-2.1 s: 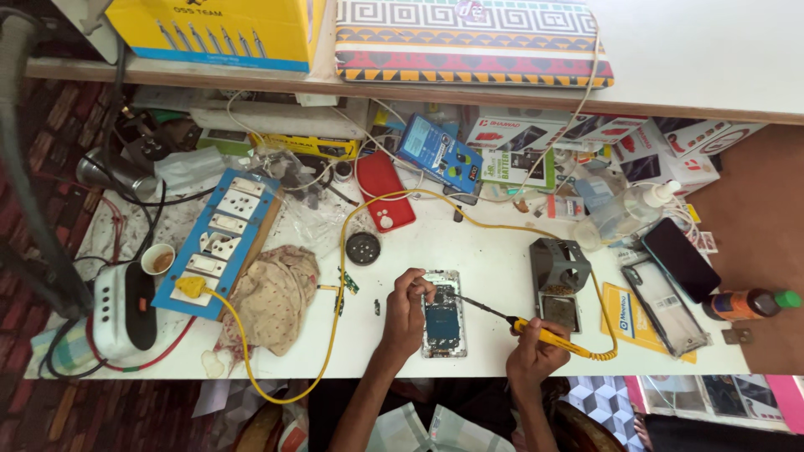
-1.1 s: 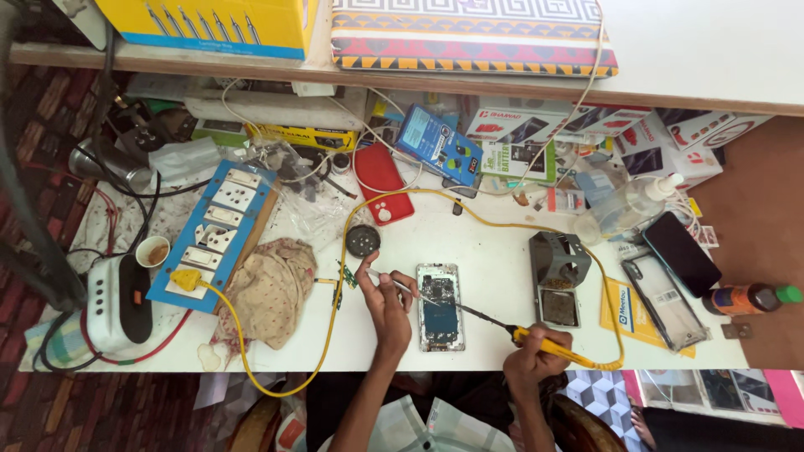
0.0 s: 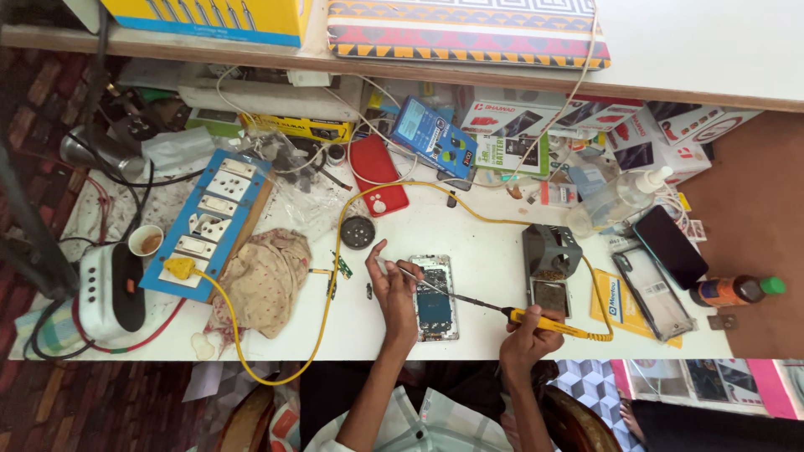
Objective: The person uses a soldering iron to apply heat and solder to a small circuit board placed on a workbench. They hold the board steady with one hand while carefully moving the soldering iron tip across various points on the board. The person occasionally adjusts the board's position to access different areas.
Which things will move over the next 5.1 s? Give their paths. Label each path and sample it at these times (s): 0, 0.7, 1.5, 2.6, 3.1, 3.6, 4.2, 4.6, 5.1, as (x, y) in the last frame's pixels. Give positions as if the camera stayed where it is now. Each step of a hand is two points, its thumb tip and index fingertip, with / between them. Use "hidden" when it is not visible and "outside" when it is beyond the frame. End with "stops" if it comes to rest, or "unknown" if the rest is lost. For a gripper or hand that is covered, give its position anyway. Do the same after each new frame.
left hand: (386, 258)/(390, 240) (392, 257)/(398, 238) (413, 272)/(413, 251) (411, 275)/(421, 271) (409, 275)/(419, 273) (405, 276)/(419, 270) (408, 265)/(414, 275) (401, 253)/(416, 260) (405, 254)/(418, 254)

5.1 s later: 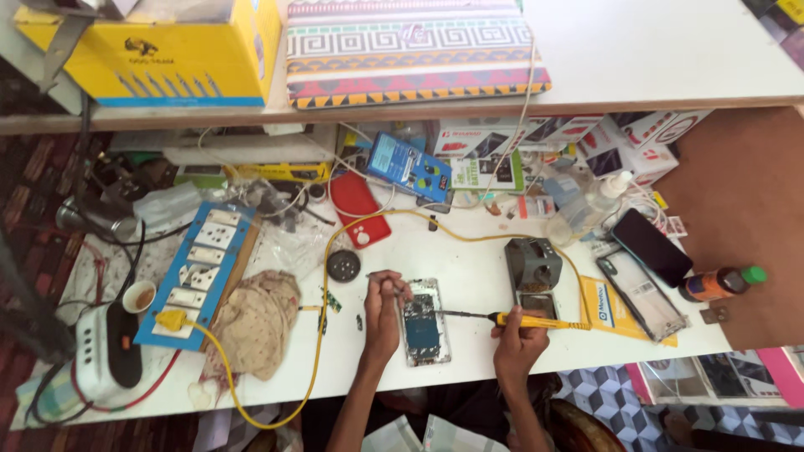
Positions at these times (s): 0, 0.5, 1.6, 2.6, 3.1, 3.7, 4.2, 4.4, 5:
left hand: (386, 278)/(399, 278) (393, 285)/(403, 292) (393, 291)/(398, 306) stops

